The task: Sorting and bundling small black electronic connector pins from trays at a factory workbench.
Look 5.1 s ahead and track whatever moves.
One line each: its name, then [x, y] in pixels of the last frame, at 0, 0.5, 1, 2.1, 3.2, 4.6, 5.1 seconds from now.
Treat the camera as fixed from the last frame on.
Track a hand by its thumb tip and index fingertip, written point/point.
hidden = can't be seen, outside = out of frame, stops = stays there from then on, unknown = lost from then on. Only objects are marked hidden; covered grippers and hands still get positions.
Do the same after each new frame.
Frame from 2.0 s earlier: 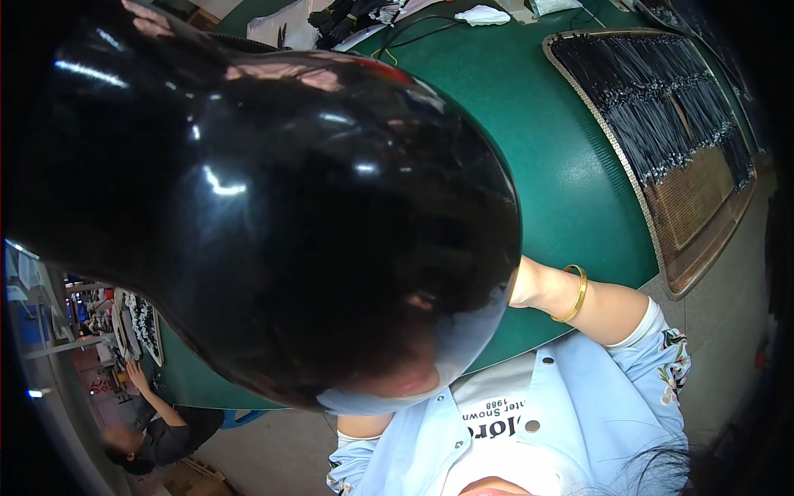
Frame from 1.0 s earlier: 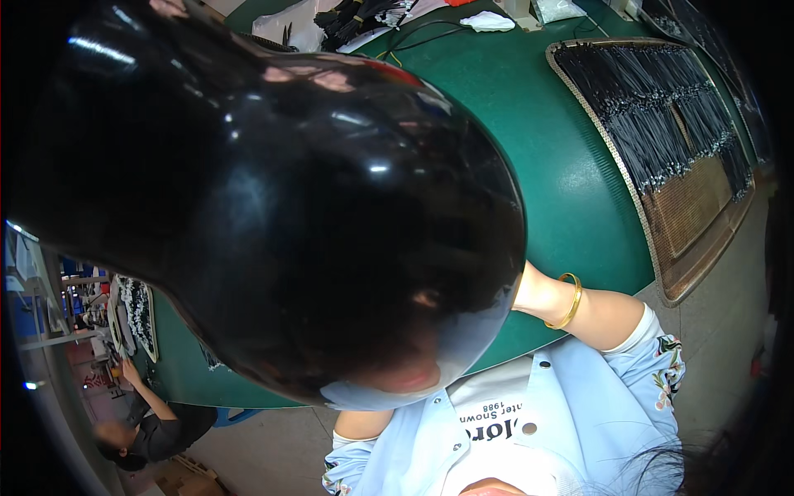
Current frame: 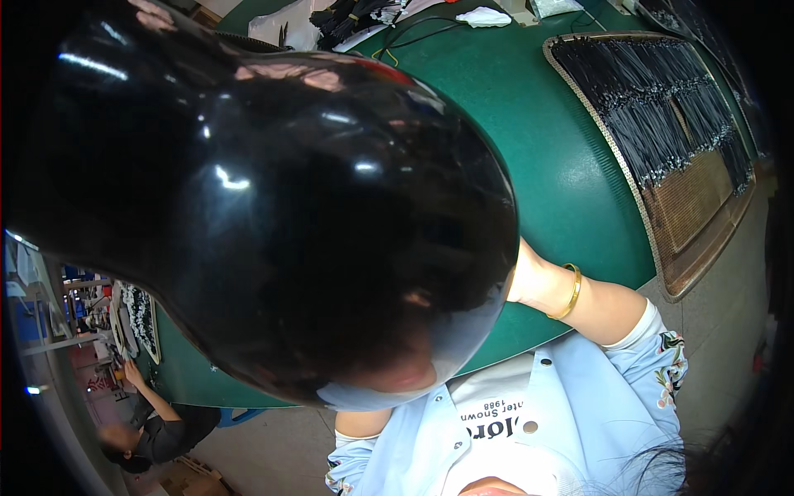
bundle of black connector pins: hidden hidden hidden hidden [495, 251] [742, 300] [743, 297]
small bunch of black connector pins: hidden hidden hidden hidden [405, 309] hidden [374, 275]
left hand: [399, 252]/[423, 290] [408, 279]/[427, 306] [401, 273]/[427, 287] [393, 274]/[418, 286] [419, 275]/[439, 285] unknown
right hand: [437, 216]/[427, 223] [435, 230]/[428, 238] [444, 218]/[442, 216] [441, 252]/[435, 227] [444, 264]/[443, 244] [732, 282]/[735, 275] [732, 278]/[733, 275]

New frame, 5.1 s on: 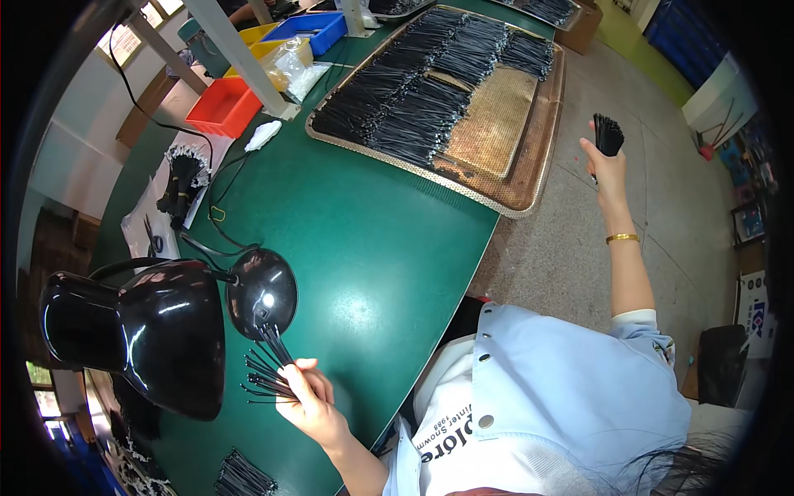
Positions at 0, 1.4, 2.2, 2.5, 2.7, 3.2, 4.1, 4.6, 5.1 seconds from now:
bundle of black connector pins: [608, 135] [321, 361] [309, 409] [237, 455] [226, 454] [242, 457] [247, 472] hidden hidden
left hand: [285, 365]/[314, 367] [292, 346]/[296, 339] [339, 375]/[308, 351] [239, 423]/[254, 427] [227, 427]/[229, 452] [250, 435]/[228, 457] [258, 365]/[230, 365] [369, 483]/outside outside
right hand: [584, 136]/[586, 132] [286, 361]/[287, 357] [346, 404]/[319, 398] [337, 400]/[326, 387] [500, 412]/[485, 390] [564, 418]/[573, 402] [615, 415]/[666, 392] [450, 259]/[455, 213] [395, 265]/[388, 237]

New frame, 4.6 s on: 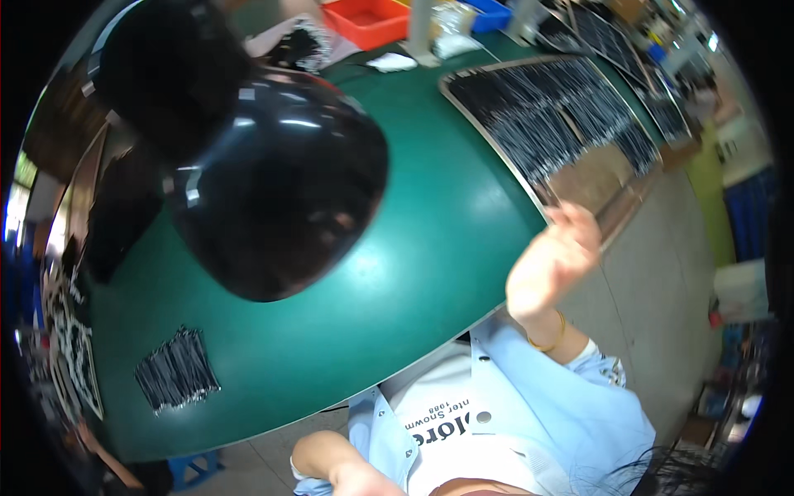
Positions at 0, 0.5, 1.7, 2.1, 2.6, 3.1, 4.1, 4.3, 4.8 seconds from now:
bundle of black connector pins: hidden hidden hidden hidden [563, 135] [582, 139] hidden hidden [367, 266]
left hand: [331, 438]/outside outside outside/[338, 492] [325, 456]/[250, 422] [247, 377]/[245, 356] [254, 358]/[253, 344] [363, 285]/[351, 247] [382, 283]/[361, 234] [389, 287]/[395, 292]
right hand: [547, 267]/[573, 235] [476, 245]/[489, 218] [466, 241]/[473, 220] [547, 141]/[552, 121] [546, 135]/[558, 133] [566, 133]/[570, 138] [329, 301]/[313, 287] [335, 297]/[320, 284] [340, 245]/[321, 267]

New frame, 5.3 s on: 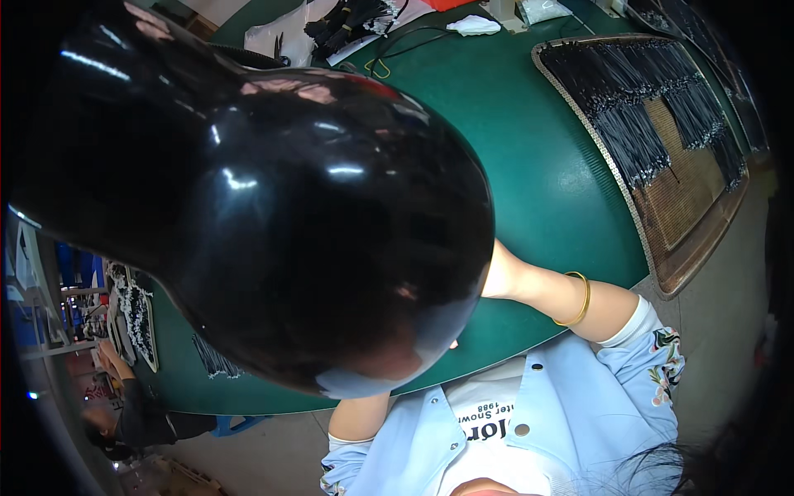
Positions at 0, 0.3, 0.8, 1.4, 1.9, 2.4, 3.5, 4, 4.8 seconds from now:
left hand: [400, 280]/[427, 273] [391, 283]/[422, 273] [409, 293]/[431, 280] [414, 297]/[441, 298] [449, 309]/[445, 288] [418, 278]/[420, 265] [401, 295]/[441, 285] [427, 316]/[439, 296] [246, 331]/[220, 346]
right hand: [408, 257]/[396, 243] [412, 251]/[392, 249] [403, 271]/[404, 267] [416, 291]/[370, 282] [405, 281]/[386, 290] [397, 299]/[391, 235] [417, 261]/[395, 272] [421, 266]/[402, 279] [424, 251]/[408, 247]

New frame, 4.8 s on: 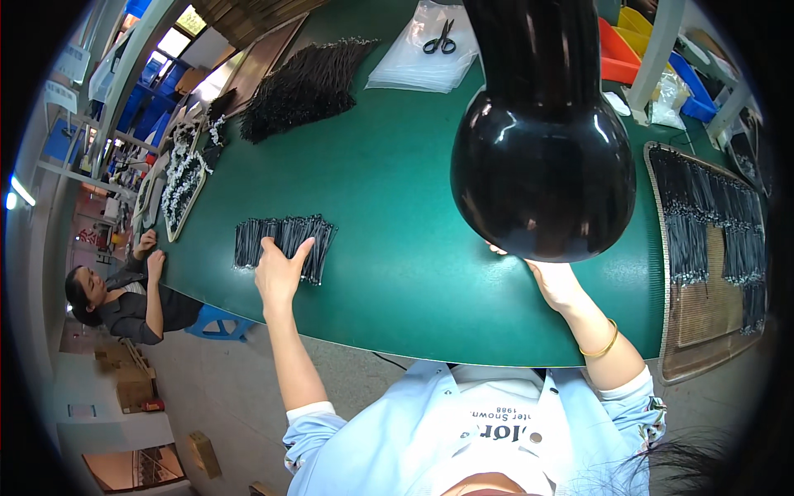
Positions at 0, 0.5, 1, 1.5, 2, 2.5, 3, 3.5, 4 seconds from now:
bundle of black connector pins: hidden hidden [696, 250] [699, 248] [718, 270] [731, 257] [589, 252] [502, 266] [456, 273]
left hand: [309, 239]/[270, 241] [400, 215]/[392, 208] [427, 245]/[427, 235] [431, 247]/[431, 238] [436, 249]/[435, 241] [436, 250]/[436, 241] [468, 223]/[470, 210] [479, 193]/[504, 194] [463, 210]/[481, 210]
right hand: [517, 245]/[503, 237] [549, 255]/[544, 235] [691, 237]/[693, 240] [690, 247]/[693, 240] [713, 249]/[713, 258] [732, 237]/[727, 239] [572, 200]/[584, 216] [486, 240]/[484, 250] [516, 274]/[518, 280]

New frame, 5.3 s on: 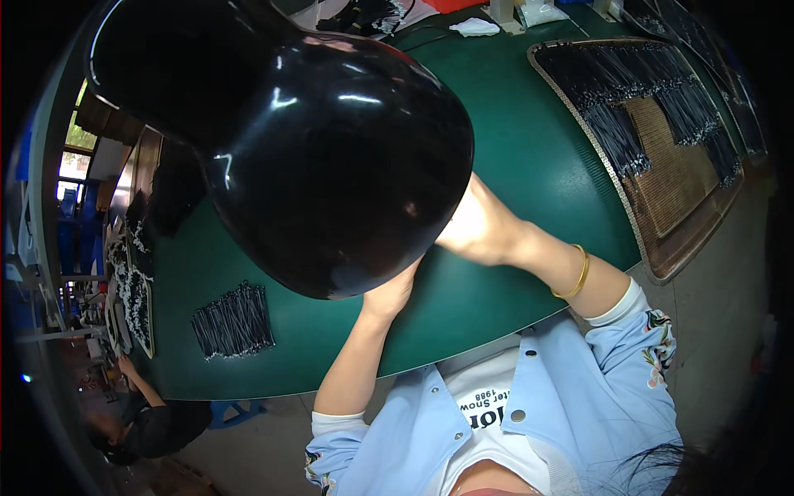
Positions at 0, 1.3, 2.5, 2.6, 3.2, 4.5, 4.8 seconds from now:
left hand: [420, 232]/[411, 214] [386, 245]/[419, 237] [413, 263]/[437, 249] [415, 264]/[439, 251] [411, 259]/[405, 233] [411, 259]/[429, 244] [414, 261]/[440, 255]
right hand: [398, 234]/[383, 174] [408, 208]/[390, 208] [403, 232]/[387, 215] [404, 234]/[388, 218] [382, 297]/[391, 208] [409, 226]/[382, 196] [406, 238]/[389, 216]

